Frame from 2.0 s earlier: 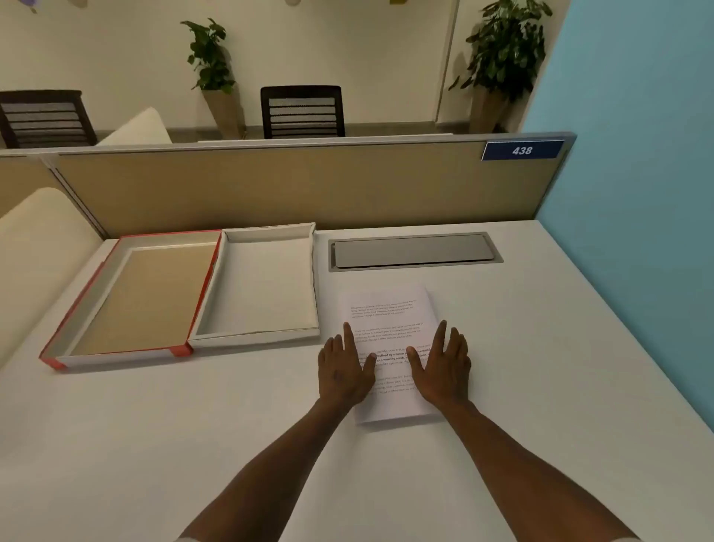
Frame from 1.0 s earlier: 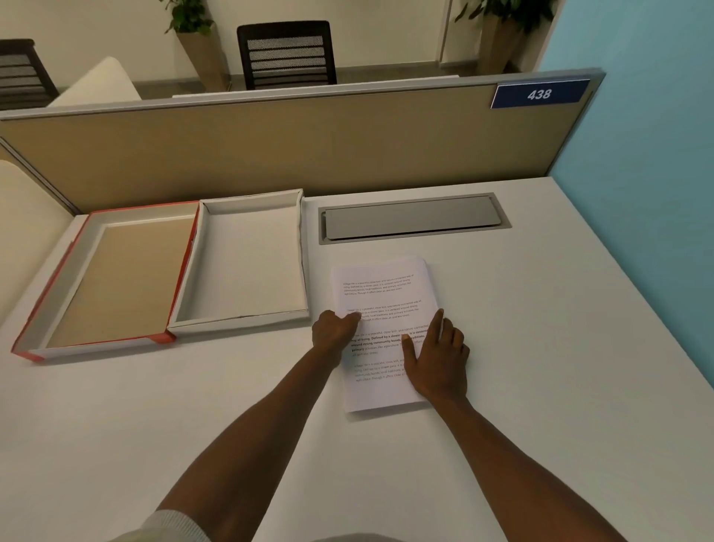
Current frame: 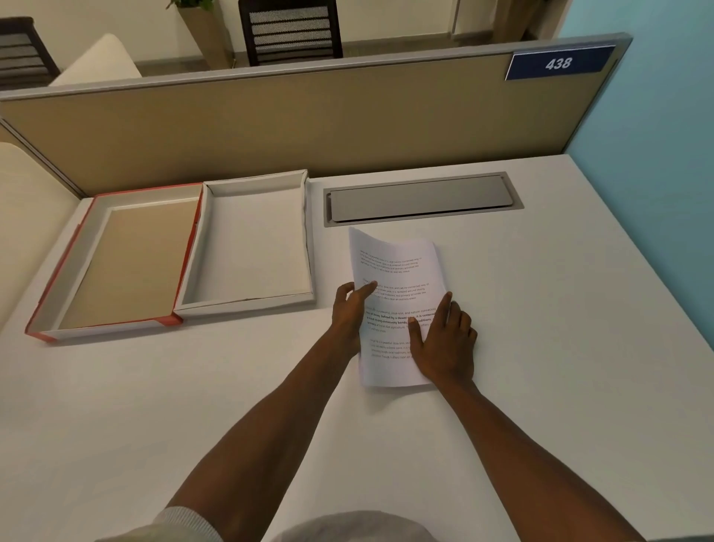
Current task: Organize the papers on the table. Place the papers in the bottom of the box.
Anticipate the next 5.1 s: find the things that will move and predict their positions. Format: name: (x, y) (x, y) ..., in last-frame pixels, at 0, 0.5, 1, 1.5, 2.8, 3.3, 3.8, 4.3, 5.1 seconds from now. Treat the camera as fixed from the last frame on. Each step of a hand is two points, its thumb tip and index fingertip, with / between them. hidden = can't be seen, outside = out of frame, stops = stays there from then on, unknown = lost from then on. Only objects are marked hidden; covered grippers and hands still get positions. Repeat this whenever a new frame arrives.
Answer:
stack of printed white papers: (398, 312) (394, 315) (406, 306) (377, 289) (360, 312) (353, 319) (257, 295) (211, 238) (223, 222)
left hand: (375, 288)/(362, 287) (368, 275)/(357, 283) (370, 282)/(363, 273) (337, 275)/(328, 257) (325, 319)/(317, 292) (313, 329)/(306, 304) (230, 282)/(223, 271) (193, 235)/(191, 229) (220, 228)/(213, 226)
right hand: (412, 320)/(450, 298) (413, 320)/(451, 296) (432, 276)/(452, 278) (422, 275)/(437, 267) (403, 311)/(418, 288) (406, 320)/(417, 308) (332, 275)/(341, 262) (274, 220)/(285, 225) (275, 216)/(291, 218)

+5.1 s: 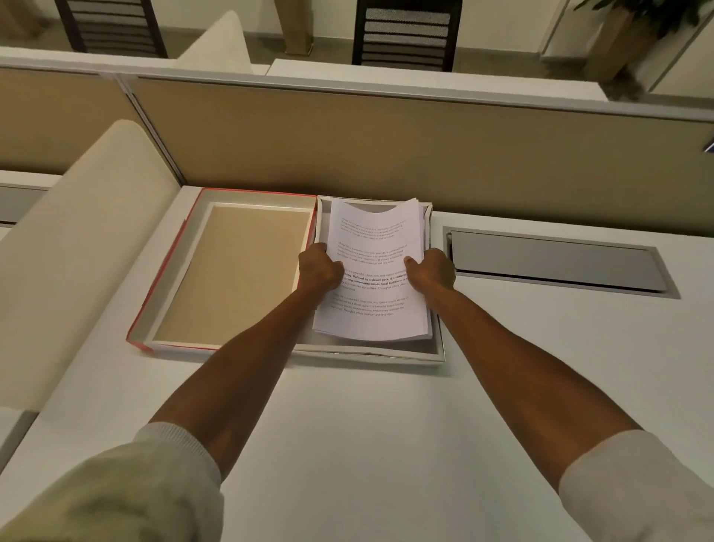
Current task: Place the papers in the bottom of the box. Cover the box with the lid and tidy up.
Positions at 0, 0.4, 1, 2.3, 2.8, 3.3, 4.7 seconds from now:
stack of printed white papers: (374, 270) (371, 273) (371, 276) (350, 294) (350, 294) (350, 294) hidden
orange-edged box lid: (231, 272) (231, 272) (231, 272) (237, 274) (223, 260) (261, 245) (370, 255)
left hand: (344, 261)/(334, 254) (343, 265)/(324, 239) (349, 274)/(340, 269) (168, 340)/(143, 351) (158, 309)/(109, 303) (221, 280)/(155, 249) (308, 324)/(276, 298)
right hand: (406, 258)/(419, 261) (400, 268)/(418, 261) (404, 292)/(412, 276) (287, 370)/(285, 334) (265, 314)/(278, 293) (196, 193)/(209, 210) (465, 284)/(444, 295)

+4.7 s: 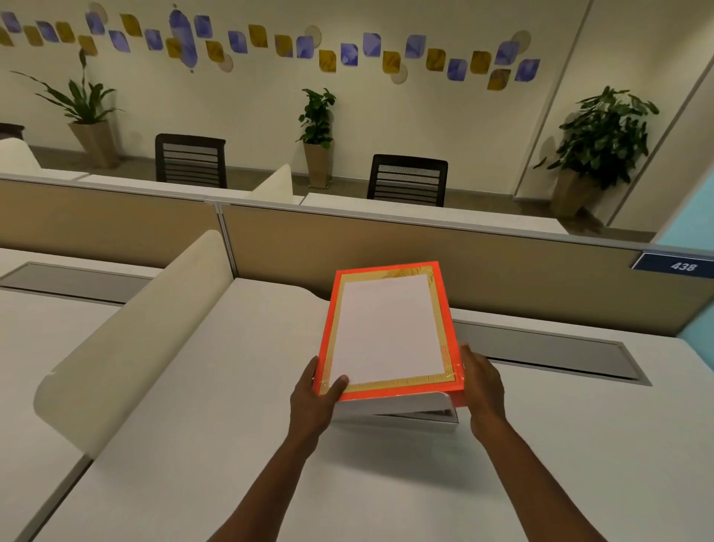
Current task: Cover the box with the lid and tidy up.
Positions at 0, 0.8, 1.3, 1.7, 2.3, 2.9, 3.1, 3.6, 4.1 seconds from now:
orange-edged box lid: (389, 332) (393, 348) (391, 350) (389, 353) (389, 356) (388, 361) (388, 365) (388, 365) (388, 358)
left hand: (345, 377)/(318, 359) (359, 385)/(329, 362) (359, 386)/(329, 365) (354, 391)/(326, 367) (362, 371)/(337, 344) (370, 329)/(357, 306) (368, 316)/(354, 296) (366, 313)/(350, 294) (336, 360)/(331, 352)
right hand: (464, 347)/(450, 358) (452, 388)/(456, 375) (448, 389)/(453, 374) (445, 393)/(452, 374) (420, 374)/(438, 353) (411, 337)/(425, 316) (406, 319)/(420, 302) (411, 316)/(425, 303) (437, 369)/(444, 364)

